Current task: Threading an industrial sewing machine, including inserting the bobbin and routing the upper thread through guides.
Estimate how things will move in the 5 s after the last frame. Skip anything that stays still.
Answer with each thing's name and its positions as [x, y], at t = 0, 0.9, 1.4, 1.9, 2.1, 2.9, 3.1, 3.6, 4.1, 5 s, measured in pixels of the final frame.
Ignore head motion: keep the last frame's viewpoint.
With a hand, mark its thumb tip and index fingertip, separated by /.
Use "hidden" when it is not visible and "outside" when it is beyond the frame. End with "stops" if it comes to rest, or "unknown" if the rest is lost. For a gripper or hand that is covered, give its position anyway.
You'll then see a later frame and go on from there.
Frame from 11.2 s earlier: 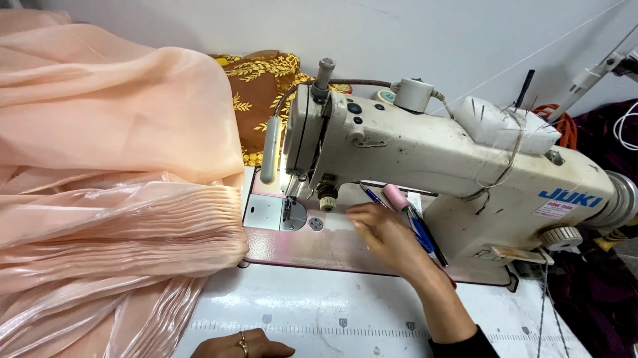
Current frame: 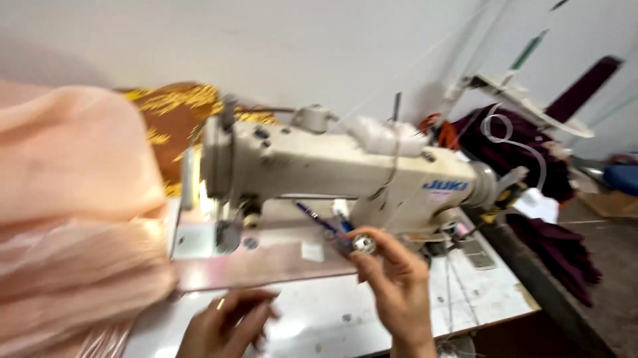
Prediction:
small metal bobbin with pink thread: [363, 244] [228, 318] [226, 320] [240, 326] [243, 331] [221, 319] [234, 333] [229, 331] [237, 336] [241, 335]
left hand: [265, 307]/[274, 300] [224, 318]/[231, 301] [225, 327]/[231, 306] [231, 341]/[236, 310] [238, 347]/[238, 316] [222, 329]/[227, 304] [234, 344]/[241, 318] [230, 342]/[228, 321] [237, 346]/[239, 323] [242, 349]/[242, 325]
right hand: [355, 254]/[352, 235] [257, 346]/[254, 307] [241, 328]/[236, 301] [253, 324]/[248, 320] [254, 320]/[246, 325] [229, 355]/outside [247, 308]/[249, 319] [240, 324]/[240, 329] [248, 300]/[249, 308] [248, 305]/[249, 309]

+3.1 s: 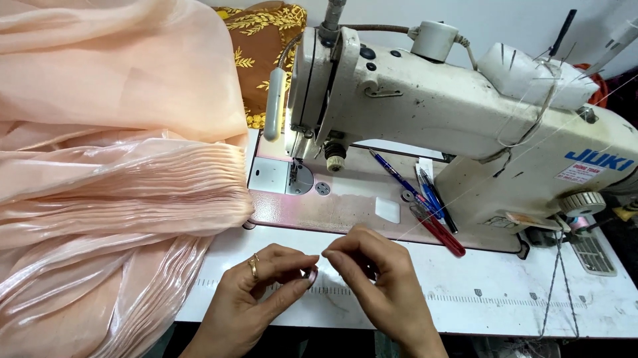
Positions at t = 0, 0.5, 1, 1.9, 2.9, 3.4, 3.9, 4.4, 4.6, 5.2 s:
small metal bobbin with pink thread: [310, 274] [304, 271] [314, 278] [317, 279] [319, 268] [328, 283] [325, 279] [322, 275] [328, 283] [331, 284]
left hand: [309, 286]/[318, 262] [304, 282]/[305, 262] [312, 288]/[317, 267] [316, 292]/[319, 269] [317, 277]/[319, 262] [328, 293]/[331, 275] [324, 290]/[328, 272] [319, 288]/[323, 270] [328, 295]/[331, 274] [326, 294]/[330, 273]
right hand: [327, 254]/[328, 265] [315, 267]/[315, 272] [327, 246]/[328, 253] [328, 250]/[329, 255] [319, 299]/[324, 305] [339, 256]/[342, 266] [328, 280]/[330, 283] [324, 314]/[326, 320] [336, 258]/[338, 268] [337, 266]/[335, 272]

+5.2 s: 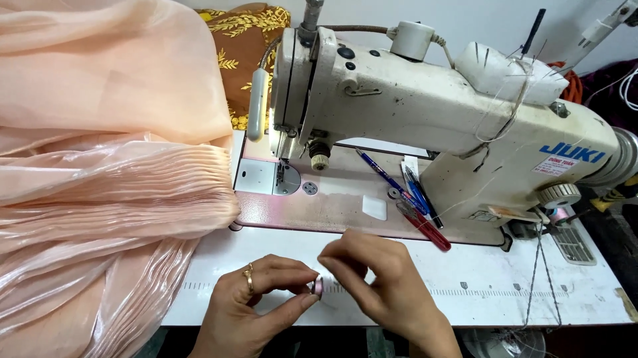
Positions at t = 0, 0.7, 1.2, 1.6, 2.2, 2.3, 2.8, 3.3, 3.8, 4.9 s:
small metal bobbin with pink thread: [317, 286] [312, 282] [312, 281] [309, 275] [316, 284] [312, 276] [314, 273] [321, 285] [318, 285] [299, 260]
left hand: [312, 297]/[316, 275] [311, 294]/[315, 275] [312, 293]/[314, 272] [306, 288]/[308, 268] [316, 297]/[319, 275] [310, 290]/[314, 272] [313, 288]/[318, 268] [321, 297]/[326, 277] [314, 297]/[312, 259] [300, 267]/[303, 248]
right hand: [322, 268]/[320, 274] [319, 279]/[314, 283] [315, 274]/[319, 279] [308, 306]/[320, 310] [322, 264]/[325, 270] [313, 302]/[325, 306] [323, 279]/[322, 286] [324, 258]/[329, 266] [323, 258]/[324, 269] [302, 283]/[319, 252]

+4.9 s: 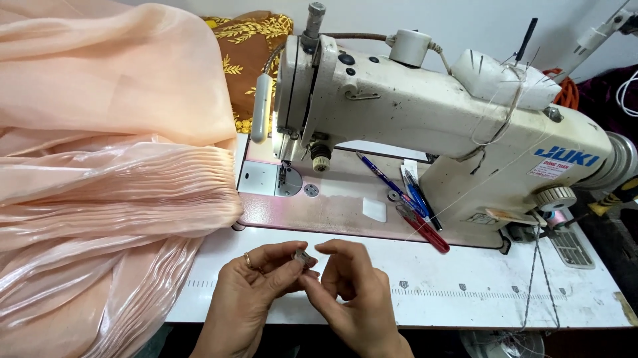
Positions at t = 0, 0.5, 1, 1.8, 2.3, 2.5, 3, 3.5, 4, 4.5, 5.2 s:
small metal bobbin with pink thread: [301, 259] [304, 263] [300, 262] [306, 273] [307, 275] [312, 279] [308, 275] [306, 272] [303, 270] [301, 269] [312, 281]
left hand: [301, 265]/[304, 247] [300, 270]/[314, 248] [300, 273]/[299, 256] [305, 285]/[305, 265] [305, 287]/[306, 269] [313, 291]/[313, 275] [307, 286]/[308, 270] [305, 282]/[307, 266] [302, 280]/[304, 264] [300, 278]/[302, 262] [311, 292]/[313, 277]
right hand: [303, 280]/[320, 250] [315, 274]/[315, 282] [313, 292]/[321, 302] [307, 292]/[317, 299] [311, 297]/[329, 303] [316, 258]/[322, 274] [317, 268]/[320, 282] [313, 285]/[324, 299] [309, 304]/[321, 314] [306, 306]/[314, 315] [314, 264]/[320, 276]

